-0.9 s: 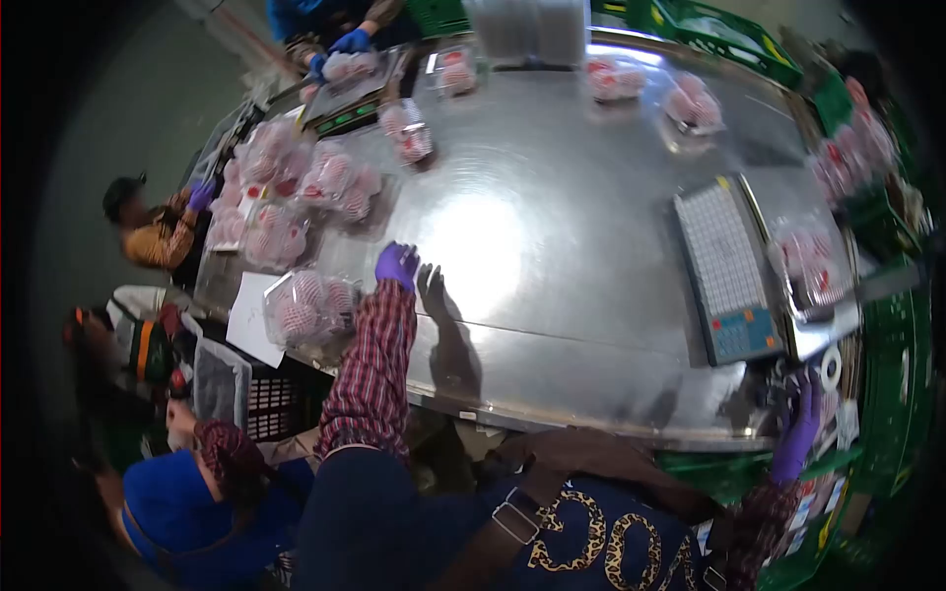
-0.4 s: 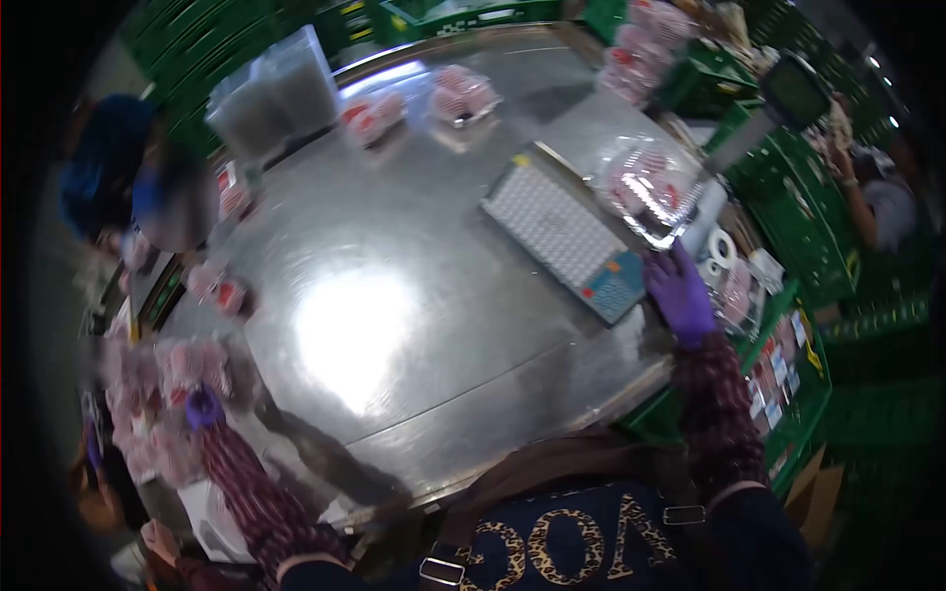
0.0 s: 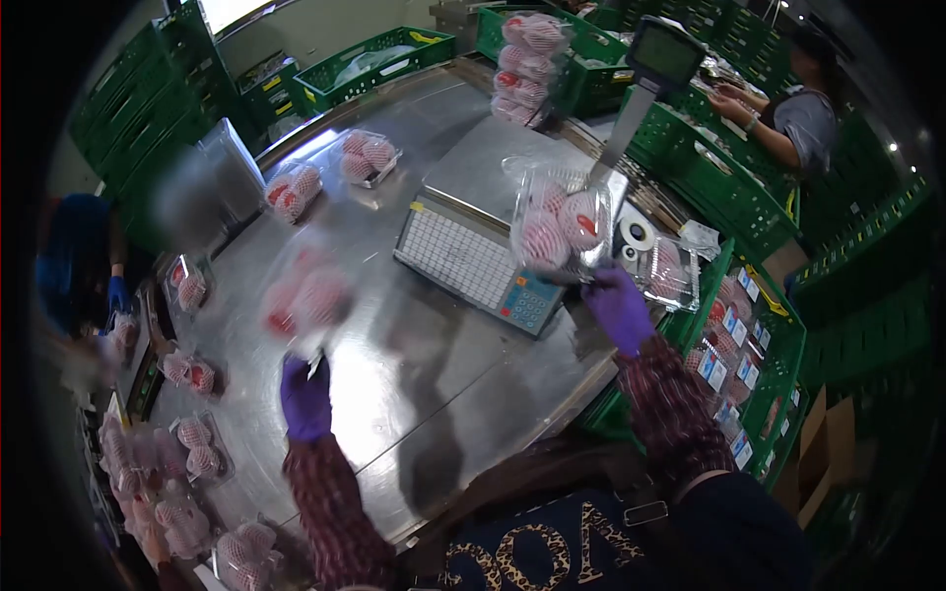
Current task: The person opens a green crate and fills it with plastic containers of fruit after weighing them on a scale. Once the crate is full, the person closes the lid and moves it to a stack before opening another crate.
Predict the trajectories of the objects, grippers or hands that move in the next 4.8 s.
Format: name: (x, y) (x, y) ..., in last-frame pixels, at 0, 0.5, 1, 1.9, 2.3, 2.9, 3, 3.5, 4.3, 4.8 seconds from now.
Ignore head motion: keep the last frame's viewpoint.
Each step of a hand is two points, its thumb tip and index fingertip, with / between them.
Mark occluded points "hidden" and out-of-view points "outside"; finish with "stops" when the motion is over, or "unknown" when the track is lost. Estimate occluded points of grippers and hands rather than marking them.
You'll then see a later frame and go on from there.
clear clamshell of netted fruit: (562, 225) (597, 362) (605, 356) hidden hidden hidden hidden hidden hidden hidden
clear clamshell of netted fruit: (306, 300) (538, 190) (538, 190) (538, 190) (538, 190) (583, 238) (609, 266) (565, 367) (791, 337) hidden
clear clamshell of netted fruit: hidden hidden hidden (235, 308) (235, 308) (409, 207) (478, 183) (549, 183) stops
left hand: (295, 366)/(296, 365) (548, 331)/(562, 324) (580, 368)/(555, 331) (284, 421)/(289, 415) (247, 343)/(250, 341) (367, 259)/(369, 252) (442, 229)/(446, 223) (533, 365)/(537, 344) (606, 354)/(587, 328) (316, 527)/(316, 522)
right hand: (602, 276)/(600, 265) (664, 397)/(652, 370) (662, 342)/(666, 328) (774, 390)/(785, 380) (595, 290)/(592, 266) (622, 287)/(619, 279) (649, 318)/(643, 298) (664, 312)/(674, 296) (798, 364)/(793, 355) (753, 324)/(755, 315)

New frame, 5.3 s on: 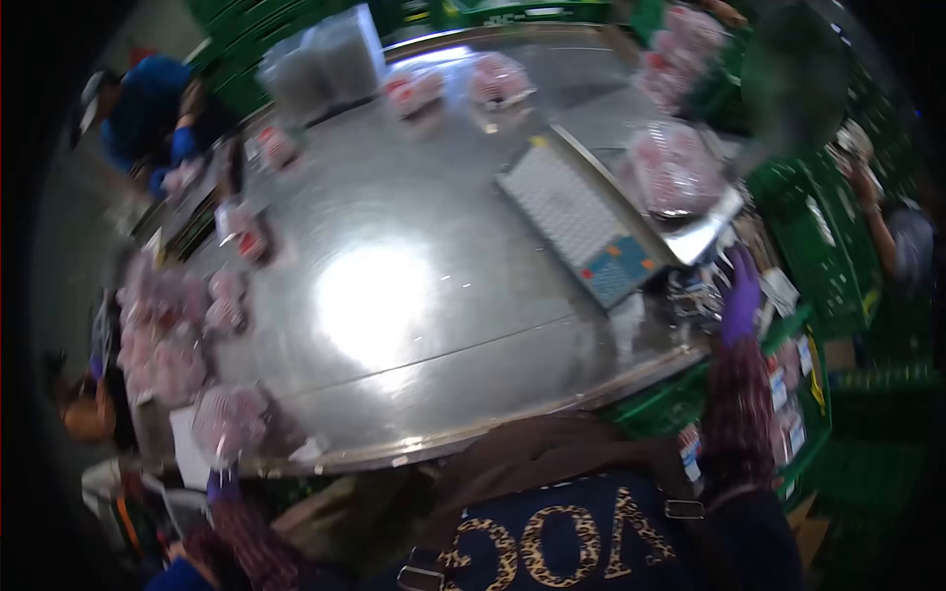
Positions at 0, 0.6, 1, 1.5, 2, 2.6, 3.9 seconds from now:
clear clamshell of netted fruit: (673, 170) (717, 251) (718, 348) (647, 347) (796, 408) (821, 419) (819, 432)
clear clamshell of netted fruit: (231, 423) (343, 264) (662, 169) stops
green plastic crate: (746, 414) (746, 414) (746, 414) (746, 414) (746, 414) (746, 441) (739, 441)
left hand: (210, 467)/(214, 458) (314, 338)/(315, 331) (653, 242)/(654, 243) (635, 340)/(630, 305) (769, 424)/(773, 366) (703, 441)/(711, 407) (664, 528)/(663, 524)
right hand: (737, 261)/(736, 244) (730, 306)/(729, 301) (727, 416)/(728, 386) (737, 339)/(738, 337) (778, 444)/(790, 425) (830, 429)/(820, 422) (786, 446)/(801, 429)

